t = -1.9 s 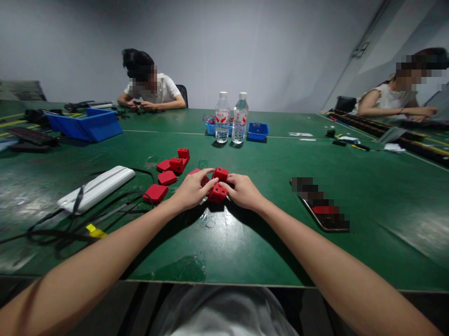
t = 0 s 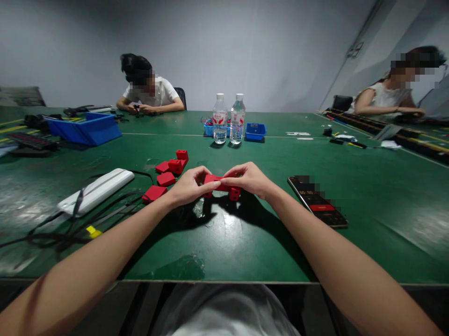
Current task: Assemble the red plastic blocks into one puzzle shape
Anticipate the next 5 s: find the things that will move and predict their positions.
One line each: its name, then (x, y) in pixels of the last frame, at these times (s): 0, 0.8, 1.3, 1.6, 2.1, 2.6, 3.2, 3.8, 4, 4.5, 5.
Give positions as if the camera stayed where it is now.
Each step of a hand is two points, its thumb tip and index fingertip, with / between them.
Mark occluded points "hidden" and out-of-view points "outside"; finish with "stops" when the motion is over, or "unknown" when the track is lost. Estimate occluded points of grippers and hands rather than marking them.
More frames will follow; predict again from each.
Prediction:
red U-shaped block with holes: (223, 186) (217, 180) (220, 181) (220, 181) (219, 180) (219, 181) (219, 181) (232, 175) (232, 176) (230, 174) (228, 175)
flat red square block: (166, 179) (166, 179) (166, 179) (166, 179) (166, 179) (166, 179) (166, 179) hidden hidden hidden (185, 172)
left hand: (221, 184)/(214, 181) (221, 178)/(222, 182) (220, 177)/(224, 184) (221, 177)/(225, 183) (220, 175)/(225, 182) (222, 176)/(226, 183) (221, 176)/(226, 184) (199, 173)/(184, 159) (201, 177)/(188, 159) (184, 181)/(178, 167) (199, 178)/(187, 161)
right hand: (220, 182)/(222, 182) (220, 172)/(218, 169) (218, 177)/(216, 172) (217, 175)/(214, 170) (218, 174)/(214, 170) (217, 176)/(214, 171) (216, 175)/(214, 171) (231, 173)/(227, 172) (232, 171)/(226, 172) (228, 170)/(227, 173) (226, 171)/(222, 174)

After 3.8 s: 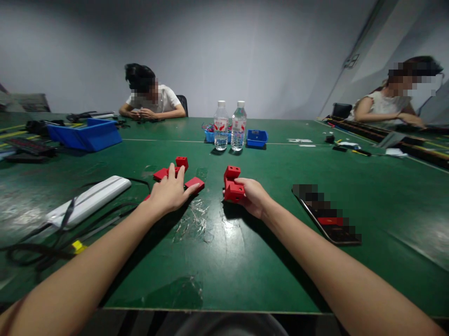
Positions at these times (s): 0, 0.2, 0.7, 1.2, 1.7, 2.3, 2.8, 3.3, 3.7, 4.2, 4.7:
red U-shaped block with holes: (233, 184) (233, 185) (231, 183) (229, 184) (226, 184) (220, 189) (218, 193) stops
flat red square block: hidden hidden hidden (184, 181) (212, 188) (222, 190) (222, 191) (242, 169) (243, 170) (240, 174) (238, 168)
left hand: (198, 182)/(183, 167) (200, 186)/(188, 167) (182, 190)/(177, 174) (198, 187)/(186, 169) (212, 174)/(220, 181) (223, 180)/(228, 183) (225, 186)/(221, 183) (221, 184)/(213, 181) (221, 191)/(215, 181) stops
right hand: (232, 182)/(228, 180) (233, 180)/(227, 181) (229, 178)/(228, 182) (227, 179)/(223, 183) (221, 178)/(216, 181) (219, 184)/(216, 191) (216, 189)/(215, 193) (232, 170)/(236, 165) (248, 153)/(236, 166) (237, 162)/(238, 163) (238, 160)/(234, 166)

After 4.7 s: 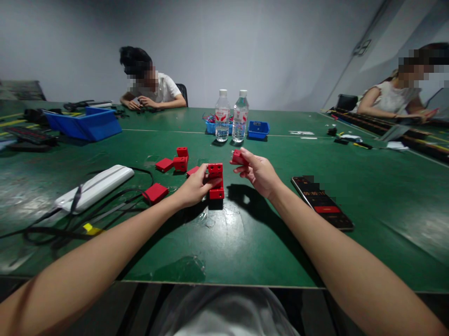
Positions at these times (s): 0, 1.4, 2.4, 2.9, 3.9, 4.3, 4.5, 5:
red U-shaped block with holes: (216, 181) (216, 180) (210, 174) (206, 171) (210, 174) stops
flat red square block: (239, 158) (240, 160) (223, 162) (220, 165) (220, 171) stops
left hand: (221, 183)/(218, 173) (221, 181)/(218, 173) (211, 169)/(213, 166) (207, 163)/(214, 166) (215, 166)/(216, 161) (214, 166)/(218, 162) (215, 166)/(221, 163) (213, 166)/(223, 164)
right hand: (240, 150)/(235, 156) (241, 155)/(240, 152) (225, 171)/(226, 152) (223, 172)/(223, 155) (221, 180)/(218, 162) (219, 182)/(219, 163) (220, 183)/(218, 164) (218, 183)/(217, 160)

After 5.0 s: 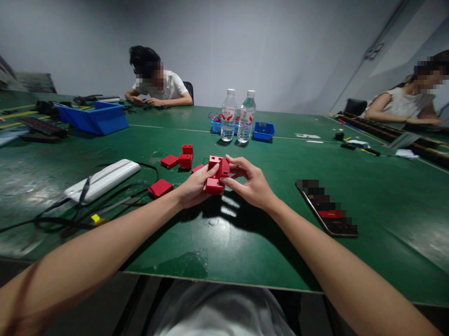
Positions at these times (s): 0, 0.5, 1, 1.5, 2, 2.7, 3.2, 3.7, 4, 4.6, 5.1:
left hand: (219, 165)/(228, 163) (219, 167)/(228, 165) (219, 168)/(227, 167) (222, 168)/(229, 168) (220, 166)/(226, 166) (220, 167)/(228, 168) (222, 165)/(221, 159) (221, 168)/(216, 160) (222, 171)/(216, 161) (224, 172)/(215, 159) (226, 174)/(216, 158)
right hand: (223, 181)/(224, 159) (222, 182)/(224, 162) (222, 183)/(224, 168) (222, 183)/(226, 166) (222, 180)/(225, 165) (222, 183)/(225, 165) (222, 179)/(223, 162) (223, 178)/(224, 164) (227, 173)/(224, 167) (231, 168)/(225, 167) (229, 168)/(226, 167)

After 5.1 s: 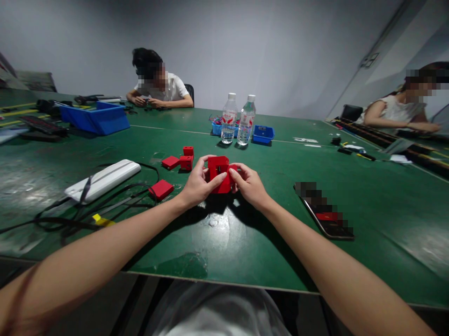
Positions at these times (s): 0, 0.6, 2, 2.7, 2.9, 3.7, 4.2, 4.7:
left hand: (226, 176)/(217, 160) (226, 175)/(218, 159) (226, 171)/(220, 162) (220, 166)/(218, 163) (220, 165)/(219, 163) (215, 165)/(225, 173) (219, 162)/(226, 165) (217, 160)/(221, 165)
right hand: (230, 170)/(227, 169) (230, 169)/(228, 171) (230, 170)/(228, 172) (228, 172)/(225, 174) (227, 174)/(222, 171) (226, 179)/(224, 159) (226, 183)/(224, 163) (229, 177)/(231, 157)

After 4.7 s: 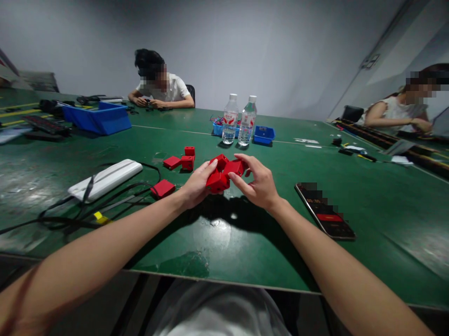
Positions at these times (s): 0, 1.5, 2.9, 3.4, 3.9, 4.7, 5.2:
left hand: (219, 161)/(224, 165) (226, 168)/(224, 166) (227, 174)/(229, 177) (227, 175)/(230, 177) (228, 174)/(231, 176) (228, 174)/(229, 173) (227, 170)/(229, 170)
right hand: (231, 176)/(233, 157) (229, 184)/(225, 163) (226, 185)/(224, 169) (226, 184)/(223, 170) (226, 184)/(222, 170) (226, 185)/(222, 169) (227, 181)/(222, 166)

